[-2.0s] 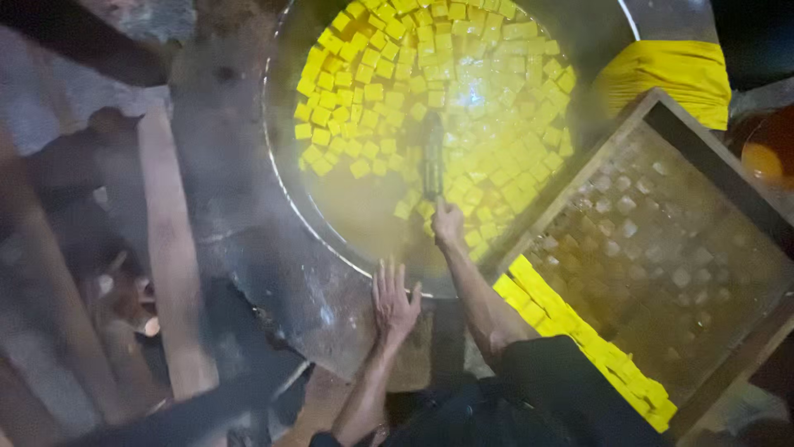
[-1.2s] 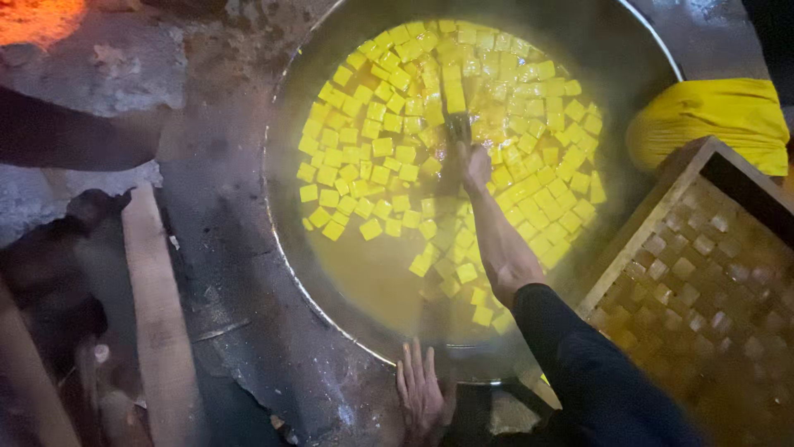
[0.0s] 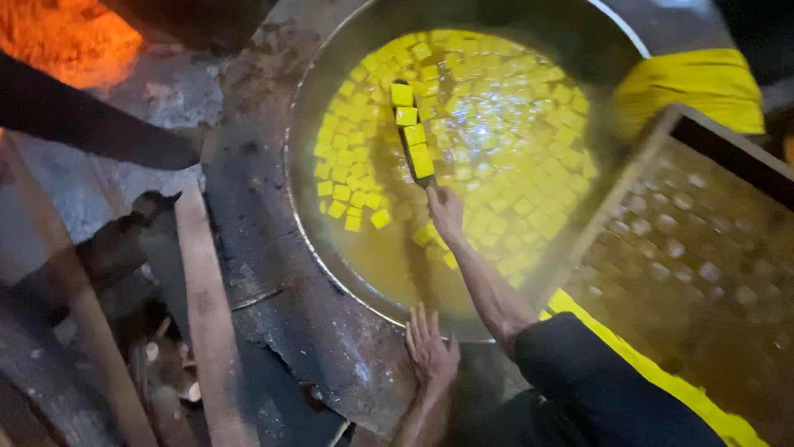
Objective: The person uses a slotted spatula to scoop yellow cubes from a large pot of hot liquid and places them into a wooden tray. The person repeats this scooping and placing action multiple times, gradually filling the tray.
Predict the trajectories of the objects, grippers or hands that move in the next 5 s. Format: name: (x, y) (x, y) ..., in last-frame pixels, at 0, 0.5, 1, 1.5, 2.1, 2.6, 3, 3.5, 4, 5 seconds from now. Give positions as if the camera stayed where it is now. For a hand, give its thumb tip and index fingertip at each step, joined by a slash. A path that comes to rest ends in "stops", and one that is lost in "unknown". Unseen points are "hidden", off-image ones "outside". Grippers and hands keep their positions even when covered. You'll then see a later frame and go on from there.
dark slotted spatula: (416, 143) (601, 275) (621, 295) (720, 330) (720, 341) (426, 229) (435, 205) (376, 140) (449, 174) (613, 271)
row of yellow cubes: (412, 130) (595, 265) (587, 294) (595, 311) (597, 321) stops
row of yellow cubes: hidden hidden hidden hidden hidden hidden hidden (373, 126) (453, 173) (584, 243)
left hand: (456, 330)/(431, 311) (435, 330)/(415, 312) (502, 336)/(489, 320) (644, 338)/(646, 318) (568, 350)/(554, 313) (439, 322)/(416, 302) (454, 335)/(426, 313) (454, 340)/(426, 318) (458, 345)/(432, 324) (437, 338)/(418, 315)
right hand: (427, 183)/(429, 189) (641, 336)/(649, 333) (644, 353)/(659, 349) (722, 399)/(735, 397) (717, 411)/(722, 408) (449, 266)/(452, 277) (443, 219)/(463, 231) (388, 164)/(397, 173) (457, 193)/(476, 205) (661, 334)/(672, 328)

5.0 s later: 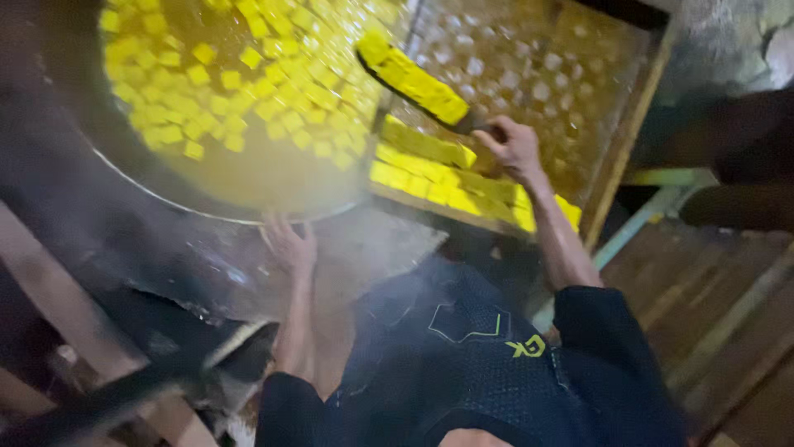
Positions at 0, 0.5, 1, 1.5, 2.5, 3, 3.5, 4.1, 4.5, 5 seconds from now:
dark slotted spatula: (428, 93) (526, 169) (588, 175) (528, 110) (188, 55) (442, 119) (605, 221) (616, 261) (586, 174) (272, 106)
row of yellow cubes: (412, 82) (504, 156) (500, 171) (496, 178) (496, 178) (496, 178) (496, 178) (496, 178) hidden hidden
pair of yellow cubes: hidden hidden hidden hidden (160, 29) (422, 87) (564, 192) (558, 207) hidden hidden
left hand: (308, 219)/(280, 205) (350, 202)/(330, 190) (481, 159)/(495, 133) (367, 204)/(363, 181) (337, 213)/(306, 199) (313, 226)/(301, 211) (427, 194)/(424, 182) (563, 208)/(574, 197) (381, 196)/(364, 179) (322, 214)/(295, 200)
right hand: (478, 135)/(488, 128) (571, 196)/(585, 189) (612, 221)/(628, 219) (536, 175)/(545, 172) (216, 79)/(236, 89) (476, 173)/(484, 170) (618, 265)/(633, 270) (618, 305)/(625, 308) (587, 225)/(590, 230) (306, 130)/(320, 144)

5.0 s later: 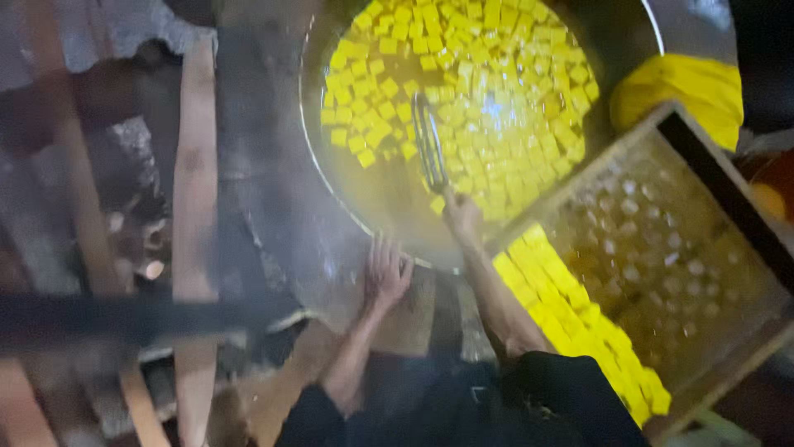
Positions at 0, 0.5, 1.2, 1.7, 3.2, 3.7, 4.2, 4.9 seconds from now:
dark slotted spatula: (432, 151) (441, 112) (453, 134) (476, 100) (574, 279) (647, 252) (432, 169) (396, 101)
row of yellow cubes: hidden hidden (453, 134) (480, 82) (551, 265) (561, 258) stops
left hand: (410, 257)/(396, 232) (422, 282)/(405, 256) (420, 285)/(402, 259) (416, 287)/(397, 264) (539, 241)/(552, 222) (505, 273)/(509, 253) (408, 249)/(393, 224) (414, 265)/(396, 242)
right hand: (445, 186)/(445, 201) (437, 125)/(446, 134) (450, 173)/(453, 183) (474, 126)/(478, 138) (589, 329)/(600, 331) (620, 307)/(627, 306) (433, 185)/(437, 193) (409, 125)/(417, 137)

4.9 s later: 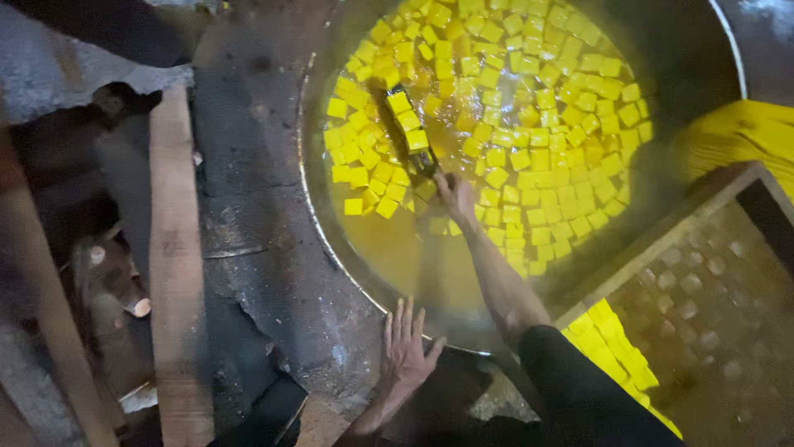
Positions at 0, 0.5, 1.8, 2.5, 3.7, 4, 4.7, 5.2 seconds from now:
dark slotted spatula: (414, 139) (458, 131) (684, 424) outside (498, 153) (661, 359) outside outside
row of yellow cubes: (408, 122) (456, 117) (680, 411) outside outside stops
single yellow cube: hidden hidden hidden hidden (505, 104) (692, 328) outside outside
left hand: (441, 338)/(418, 308) (441, 339)/(416, 309) (502, 356)/(501, 342) (639, 411)/(657, 396) (441, 338)/(419, 307) (417, 341)/(406, 319) outside outside
right hand: (432, 169)/(439, 179) (460, 156)/(471, 166) outside outside (502, 219)/(497, 219) (635, 435)/(638, 429) outside outside

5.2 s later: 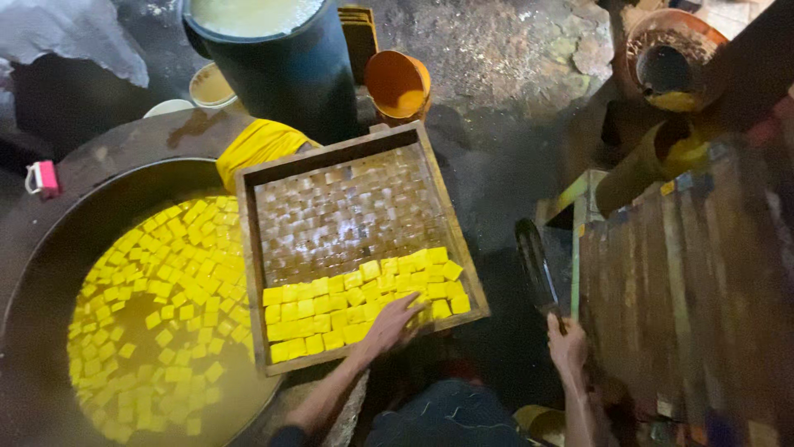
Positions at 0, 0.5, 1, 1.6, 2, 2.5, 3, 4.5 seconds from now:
dark slotted spatula: (538, 273) (258, 249) (197, 323) (219, 313) (141, 273) (276, 241) (326, 242) (204, 285)
row of yellow cubes: hidden hidden hidden hidden (126, 267) (264, 238) (302, 263) hidden
left hand: (416, 323)/(423, 300) (235, 405)/(218, 409) (257, 401)/(233, 402) (259, 406)/(244, 407) (267, 408)/(254, 412) (252, 416)/(230, 415) (258, 379)/(239, 375) (247, 404)/(231, 405)
right hand: (549, 313)/(551, 325) (301, 280)/(312, 283) (204, 335)/(214, 333) (215, 321)/(238, 314) (158, 289)/(174, 283) (318, 250)/(331, 243) (360, 251)/(367, 241) (224, 277)/(239, 265)

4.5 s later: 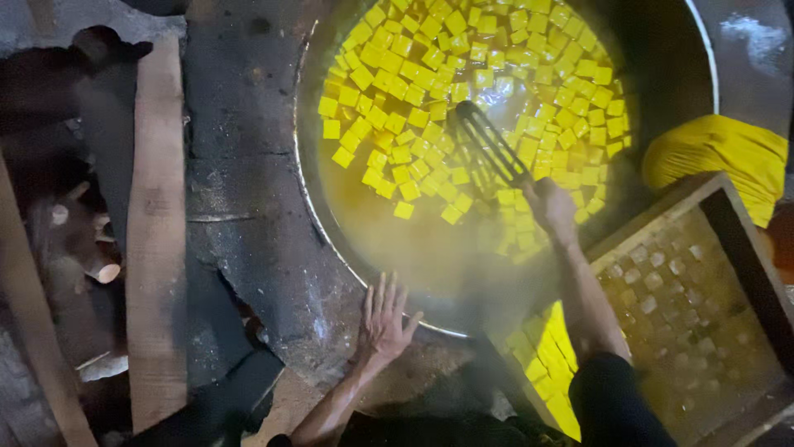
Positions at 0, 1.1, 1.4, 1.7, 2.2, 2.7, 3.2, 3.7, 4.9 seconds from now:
dark slotted spatula: (496, 151) (522, 210) (639, 360) (643, 398) (650, 433) (639, 332) (439, 191) (429, 131) (483, 142)
row of yellow cubes: hidden (509, 191) (631, 343) (629, 365) (629, 404) (633, 377) (633, 377) hidden hidden
left hand: (418, 313)/(401, 282) (407, 311)/(388, 280) (398, 310)/(393, 288) (464, 329)/(466, 313) (658, 391)/(680, 370) (438, 326)/(433, 304) (413, 313)/(391, 285) (415, 323)/(395, 293) (410, 321)/(390, 292)
right hand: (521, 184)/(536, 189) (555, 274)/(557, 268) (657, 426)/(671, 429) (655, 445)/(670, 445) outside (613, 403)/(610, 392) (454, 219)/(470, 227) (440, 137)/(462, 142) (494, 163)/(513, 167)

